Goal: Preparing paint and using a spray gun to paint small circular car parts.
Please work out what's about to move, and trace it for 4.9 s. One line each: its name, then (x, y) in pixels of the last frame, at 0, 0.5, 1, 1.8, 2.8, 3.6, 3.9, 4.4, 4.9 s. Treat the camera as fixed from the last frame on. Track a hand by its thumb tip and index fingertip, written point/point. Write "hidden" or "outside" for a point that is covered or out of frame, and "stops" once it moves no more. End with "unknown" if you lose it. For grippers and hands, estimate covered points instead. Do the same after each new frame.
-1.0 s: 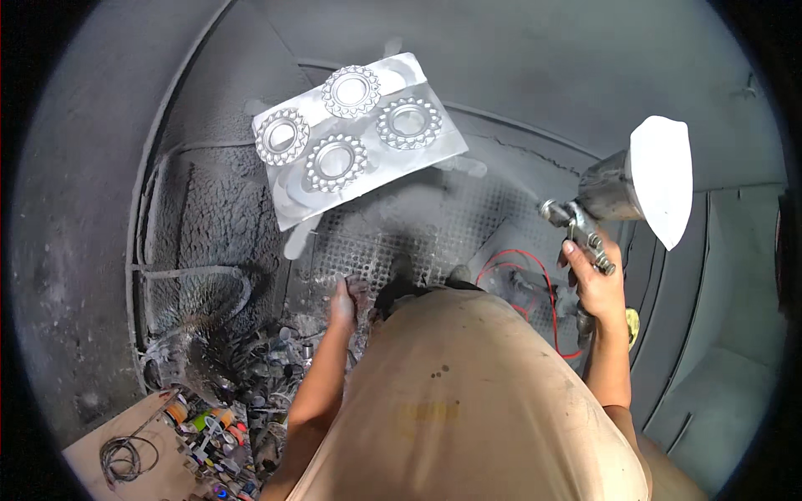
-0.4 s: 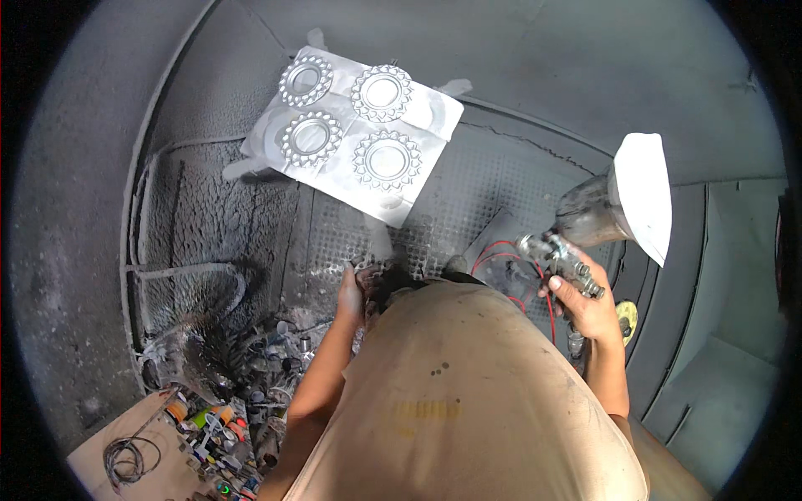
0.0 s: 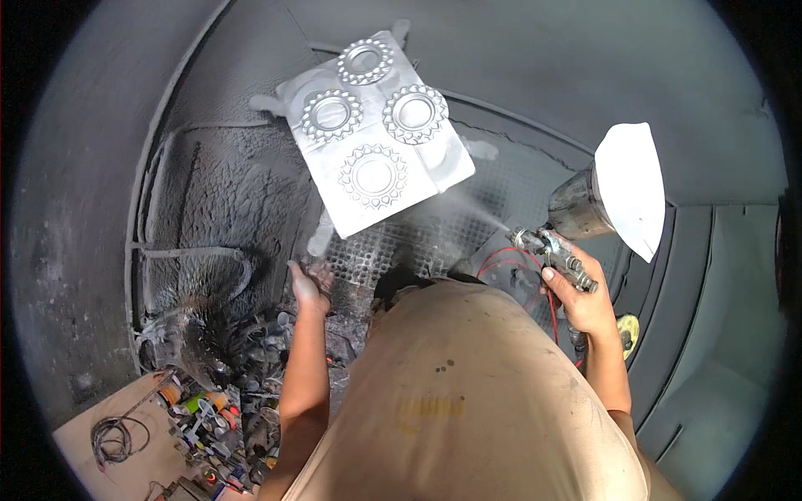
metal spray gun with paint cup: (571, 228) (503, 174) (424, 158) (483, 154) (583, 138) (479, 99) (467, 112) (496, 190) (551, 197)
turntable board with four circular car parts: (373, 133) (355, 136) (351, 132) (354, 134) (352, 123) (358, 133) stops
left hand: (291, 260)/(314, 256) (386, 277)/(385, 268) (338, 259)/(327, 253) (390, 287)/(388, 271) (350, 249)/(376, 250) (344, 267)/(354, 263) (336, 258)/(349, 256) (354, 255)/(364, 255) (389, 252)/(398, 253)
right hand: (544, 274)/(541, 240) (478, 227)/(472, 192) (414, 221)/(405, 189) (463, 209)/(474, 211) (545, 175)/(546, 169) (456, 145)/(461, 150) (448, 169)/(453, 163) (475, 243)/(471, 210) (518, 247)/(523, 241)

